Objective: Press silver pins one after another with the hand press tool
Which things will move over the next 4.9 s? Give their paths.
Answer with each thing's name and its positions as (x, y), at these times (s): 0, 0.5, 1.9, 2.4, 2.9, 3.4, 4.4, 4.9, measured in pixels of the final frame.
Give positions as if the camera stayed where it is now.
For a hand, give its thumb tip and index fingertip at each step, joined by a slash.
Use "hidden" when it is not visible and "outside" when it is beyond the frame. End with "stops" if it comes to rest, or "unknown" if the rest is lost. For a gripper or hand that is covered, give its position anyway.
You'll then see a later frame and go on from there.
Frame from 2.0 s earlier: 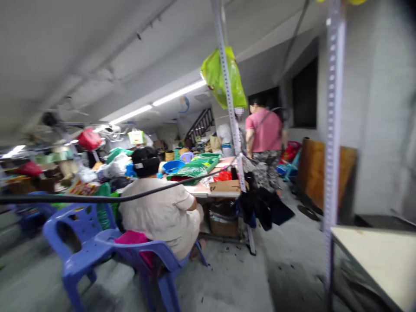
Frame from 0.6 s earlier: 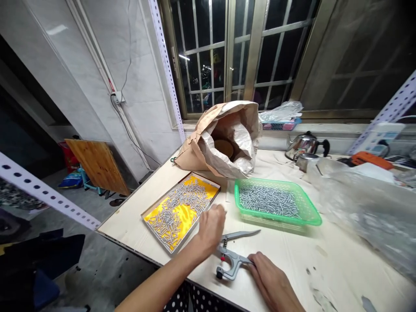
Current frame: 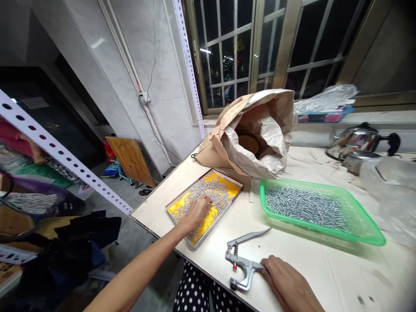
silver hand press tool: (245, 261) (236, 253) (238, 255) (237, 254) hidden hidden (239, 262) (240, 264)
small silver pin: hidden hidden (227, 264) (227, 265) hidden hidden (228, 273) (229, 273)
left hand: (211, 204)/(211, 207) (212, 208)/(215, 211) (230, 260)/(228, 268) (229, 263)/(228, 270) unknown
right hand: (264, 270)/(263, 273) (253, 259)/(254, 262) (257, 260)/(254, 265) (260, 262)/(255, 266) unknown

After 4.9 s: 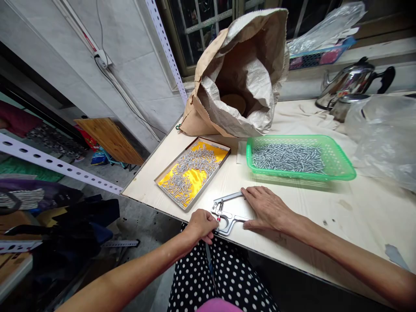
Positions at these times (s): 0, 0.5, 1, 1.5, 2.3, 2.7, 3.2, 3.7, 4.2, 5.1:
silver hand press tool: (228, 216) (228, 216) (228, 216) (237, 213) (239, 209) (227, 205) (222, 207) stops
small silver pin: (218, 224) (218, 225) (218, 225) hidden hidden hidden (213, 217) (224, 187) (240, 145) hidden
left hand: (218, 224)/(218, 227) (219, 224)/(218, 227) (219, 222)/(217, 227) (233, 223)/(232, 208) (242, 212)/(239, 208) (246, 221)/(246, 204) (257, 241)/(253, 220) (214, 211)/(212, 211) (235, 147)/(233, 147) (203, 177)/(207, 181)
right hand: (245, 224)/(241, 191) (247, 226)/(241, 193) (247, 223)/(242, 201) (246, 220)/(244, 205) (249, 210)/(248, 210) (245, 207)/(241, 195) (237, 190)/(239, 194) (231, 214)/(233, 215) stops

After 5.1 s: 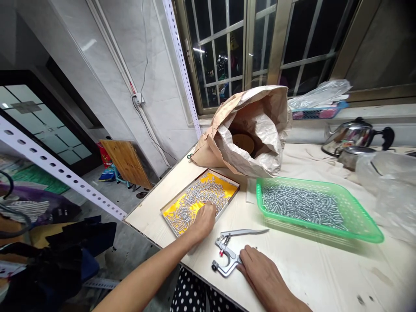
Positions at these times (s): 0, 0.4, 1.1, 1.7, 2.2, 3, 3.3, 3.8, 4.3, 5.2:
silver hand press tool: (230, 251) (230, 253) (236, 257) (235, 259) (236, 262) (236, 261) (236, 261) (236, 264) (238, 265) (255, 259)
small silver pin: hidden hidden (226, 264) (225, 269) (226, 273) (226, 271) (225, 273) (225, 276) (225, 277) hidden
left hand: (212, 213)/(215, 218) (210, 215)/(212, 219) (228, 260)/(226, 266) (234, 270)/(226, 272) (234, 275)/(227, 276) (225, 270)/(224, 279) (224, 273)/(224, 277) (226, 278)/(225, 280) (226, 275)/(224, 276) (255, 265)/(255, 257)
right hand: (242, 262)/(242, 264) (239, 261)/(243, 265) (245, 266)/(252, 271) (245, 268)/(250, 272) (245, 273)/(248, 273) (249, 269)/(246, 270) (249, 269)/(246, 271) (256, 287)/(247, 230) (255, 279)/(252, 245) (266, 266)/(264, 261)

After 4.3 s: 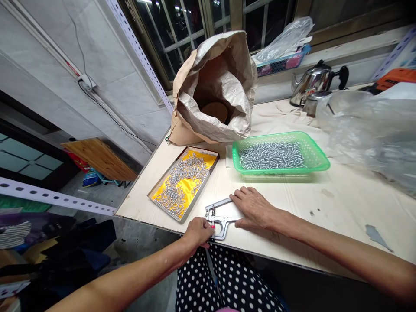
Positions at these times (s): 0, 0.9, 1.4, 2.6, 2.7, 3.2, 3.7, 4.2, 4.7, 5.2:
silver hand press tool: (222, 219) (236, 211) (221, 208) (218, 215) stops
small silver pin: (213, 231) hidden hidden hidden (225, 167) hidden hidden hidden hidden hidden
left hand: (214, 230)/(212, 231) (236, 215)/(236, 209) (239, 225)/(237, 205) unknown
right hand: (236, 225)/(232, 201) (244, 214)/(243, 210) (241, 213)/(232, 196) (226, 213)/(226, 217) (225, 213)/(226, 217) (227, 214)/(226, 217) (226, 216)/(224, 216) (229, 220)/(224, 215) (228, 217)/(230, 218) (229, 216)/(230, 217)

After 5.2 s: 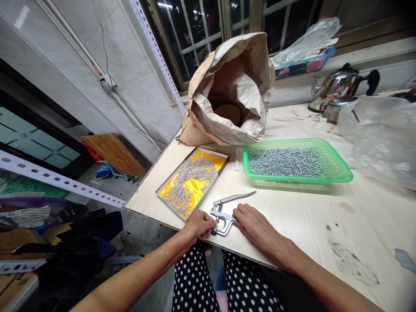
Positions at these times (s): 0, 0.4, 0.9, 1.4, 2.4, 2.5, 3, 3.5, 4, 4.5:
silver hand press tool: (224, 217) (225, 220) (226, 222) (227, 224) (234, 224) (235, 220) (233, 217) (227, 225) (229, 223) (248, 212)
small silver pin: (215, 225) (215, 231) (216, 232) (216, 233) hidden hidden hidden (221, 236) (221, 236) hidden
left hand: (216, 224)/(215, 227) (216, 232)/(216, 233) (219, 236)/(216, 236) (218, 236)/(217, 235) (237, 229)/(236, 207) (236, 226)/(234, 209) (238, 223)/(231, 207) (201, 183)/(199, 189) (200, 187)/(202, 189) (209, 198)/(213, 197)
right hand: (236, 220)/(237, 222) (236, 221)/(237, 220) (239, 196)/(239, 200) (244, 203)/(245, 208) (244, 229)/(239, 208) (244, 223)/(241, 206) (243, 218)/(236, 203) (242, 208)/(234, 202) (248, 226)/(240, 227) (267, 219)/(263, 221)

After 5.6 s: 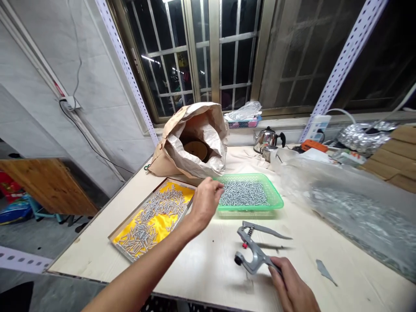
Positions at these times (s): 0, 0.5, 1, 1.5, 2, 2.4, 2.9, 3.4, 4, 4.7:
silver hand press tool: hidden (204, 264) (201, 264) (200, 267) (200, 266) (200, 266) (210, 268) (213, 263) (195, 261) (203, 266)
small silver pin: hidden (191, 272) (191, 280) (192, 284) (192, 284) (191, 285) hidden hidden (185, 277) (189, 277)
left hand: (220, 193)/(223, 193) (195, 267)/(189, 276) (192, 275)/(189, 286) (193, 282)/(189, 292) (198, 283)/(189, 292) (194, 282)/(189, 291) (214, 276)/(214, 244) (216, 267)/(211, 259) (218, 281)/(224, 276) (186, 273)/(186, 274)

